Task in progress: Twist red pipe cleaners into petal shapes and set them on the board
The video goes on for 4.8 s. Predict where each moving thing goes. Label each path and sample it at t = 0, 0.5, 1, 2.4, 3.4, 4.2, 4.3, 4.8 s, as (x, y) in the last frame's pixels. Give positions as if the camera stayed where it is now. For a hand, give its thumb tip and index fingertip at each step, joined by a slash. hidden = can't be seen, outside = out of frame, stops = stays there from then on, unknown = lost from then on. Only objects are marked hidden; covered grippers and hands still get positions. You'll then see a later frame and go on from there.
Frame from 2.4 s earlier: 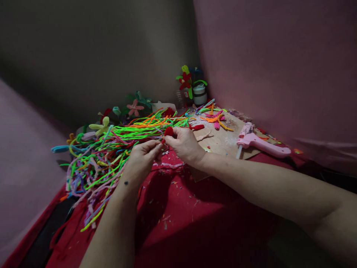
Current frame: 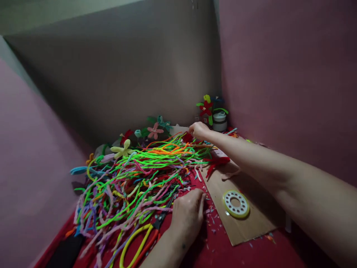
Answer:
long red pipe cleaner: hidden hidden hidden (196, 120) (163, 160) (111, 171) (115, 196) (160, 182)
left hand: (203, 197)/(205, 203) (202, 200)/(205, 208) (202, 201)/(204, 209) (183, 144)/(183, 141) (160, 174)/(160, 176) (162, 178)/(160, 171) (157, 181)/(157, 167) (172, 180)/(173, 177)
right hand: (195, 134)/(190, 134) (194, 131)/(191, 131) (189, 135)/(189, 135) (211, 97)/(211, 96) (197, 162)/(196, 165) (202, 167)/(202, 171) (197, 175)/(198, 180) (187, 183)/(185, 179)

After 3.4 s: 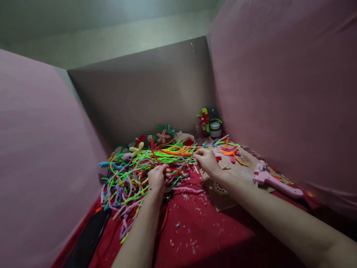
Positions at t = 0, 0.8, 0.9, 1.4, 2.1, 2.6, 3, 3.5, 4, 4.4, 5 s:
long red pipe cleaner: (170, 154) (142, 155) (143, 170) (169, 166) (183, 171) (184, 169) (178, 167) stops
left hand: (168, 164)/(167, 167) (170, 164)/(168, 162) (168, 163)/(167, 157) (177, 164)/(177, 164) (187, 170)/(186, 173) (193, 173)/(193, 171) (184, 168)/(183, 170) (185, 169)/(184, 170) (186, 169)/(183, 175) (185, 169)/(178, 176) (186, 169)/(180, 177)
right hand: (194, 156)/(193, 158) (196, 156)/(196, 159) (193, 162)/(194, 166) (186, 166)/(185, 165) (186, 169)/(188, 176) (190, 184)/(191, 191) (186, 175)/(185, 182) (186, 176)/(185, 180) (186, 179)/(188, 177) (187, 178)/(186, 181) (187, 178)/(186, 182)

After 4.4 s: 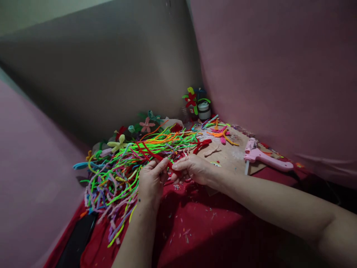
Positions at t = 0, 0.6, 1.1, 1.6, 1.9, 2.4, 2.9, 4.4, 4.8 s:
long red pipe cleaner: (164, 160) (165, 160) (166, 159) (168, 157) (167, 162) (170, 161) (169, 161) (171, 165) (172, 166)
left hand: (169, 160)/(162, 169) (171, 160)/(165, 169) (172, 161)/(167, 175) (171, 166)/(174, 163) (173, 171)/(173, 174) (168, 167)/(166, 163) (172, 169)/(171, 174) (172, 165)/(171, 170) (173, 164)/(172, 169)
right hand: (174, 170)/(173, 173) (173, 170)/(173, 173) (175, 168)/(175, 172) (178, 164)/(178, 167) (178, 169)/(180, 173) (175, 164)/(176, 170) (175, 170)/(177, 177) (175, 171)/(175, 175) (175, 170)/(178, 172)

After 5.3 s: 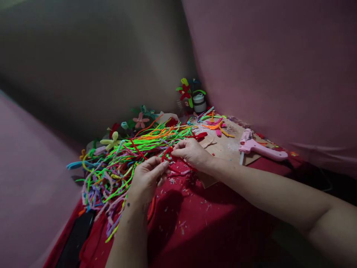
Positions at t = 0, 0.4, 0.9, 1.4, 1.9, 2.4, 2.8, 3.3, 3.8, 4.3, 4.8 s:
left hand: (170, 163)/(167, 166) (164, 159)/(161, 161) (169, 163)/(166, 164) (176, 165)/(171, 160) (176, 165)/(174, 158) (174, 160)/(174, 161) (172, 160)/(174, 160) (165, 159)/(164, 158) (167, 161)/(167, 164) stops
right hand: (173, 155)/(175, 158) (173, 158)/(175, 161) (175, 157)/(176, 161) (171, 157)/(176, 158) (173, 153)/(175, 151) (173, 153)/(178, 153) (172, 153)/(176, 152) (167, 160)/(174, 161) (172, 153)/(172, 154) (174, 157)/(173, 161) (175, 155)/(174, 157)

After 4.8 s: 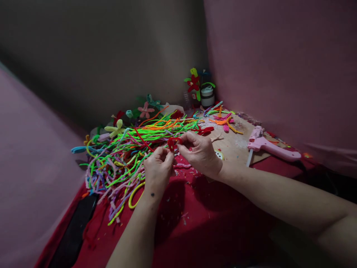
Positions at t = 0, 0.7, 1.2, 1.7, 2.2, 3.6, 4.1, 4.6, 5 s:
long red pipe cleaner: (172, 144) (172, 144) (176, 147) (179, 148) (179, 149) (174, 154) (175, 156) (173, 157) (172, 154)
left hand: (174, 153)/(173, 157) (176, 152)/(171, 149) (178, 154)/(179, 156) (181, 157)/(178, 162) (183, 157)/(180, 160) (173, 153)/(171, 155) (174, 155)/(175, 154) (172, 155)/(172, 157) (173, 153)/(170, 154)
right hand: (181, 146)/(180, 148) (175, 151)/(175, 150) (174, 143)/(178, 147) (178, 138)/(184, 142) (176, 142)/(180, 145) (172, 161)/(179, 164) (174, 164)/(179, 166) (174, 163)/(175, 166) (173, 156)/(175, 160)

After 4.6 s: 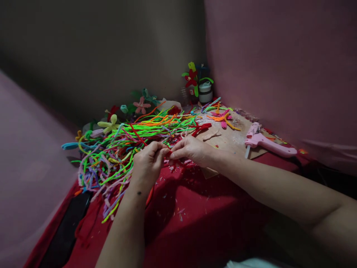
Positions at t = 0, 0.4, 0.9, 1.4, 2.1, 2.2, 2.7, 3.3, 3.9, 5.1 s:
long red pipe cleaner: (169, 153) (168, 150) (170, 154) (170, 155) (167, 153) (165, 153) (169, 162) (169, 156) (170, 154) (176, 140)
left hand: (168, 151)/(168, 153) (169, 149)/(167, 150) (171, 150)/(169, 154) (171, 152)/(168, 157) (168, 148)/(166, 153) (165, 147)/(164, 151) (167, 158)/(167, 155) (169, 150)/(168, 153) (167, 147)/(168, 151) (167, 144)/(170, 142)
right hand: (171, 159)/(171, 162) (169, 152)/(171, 156) (174, 152)/(173, 160) (174, 155)/(174, 161) (167, 160)/(174, 164) (166, 159)/(174, 163) (172, 169)/(177, 171) (169, 165)/(176, 168) (169, 162)/(178, 165) (176, 140)/(178, 141)

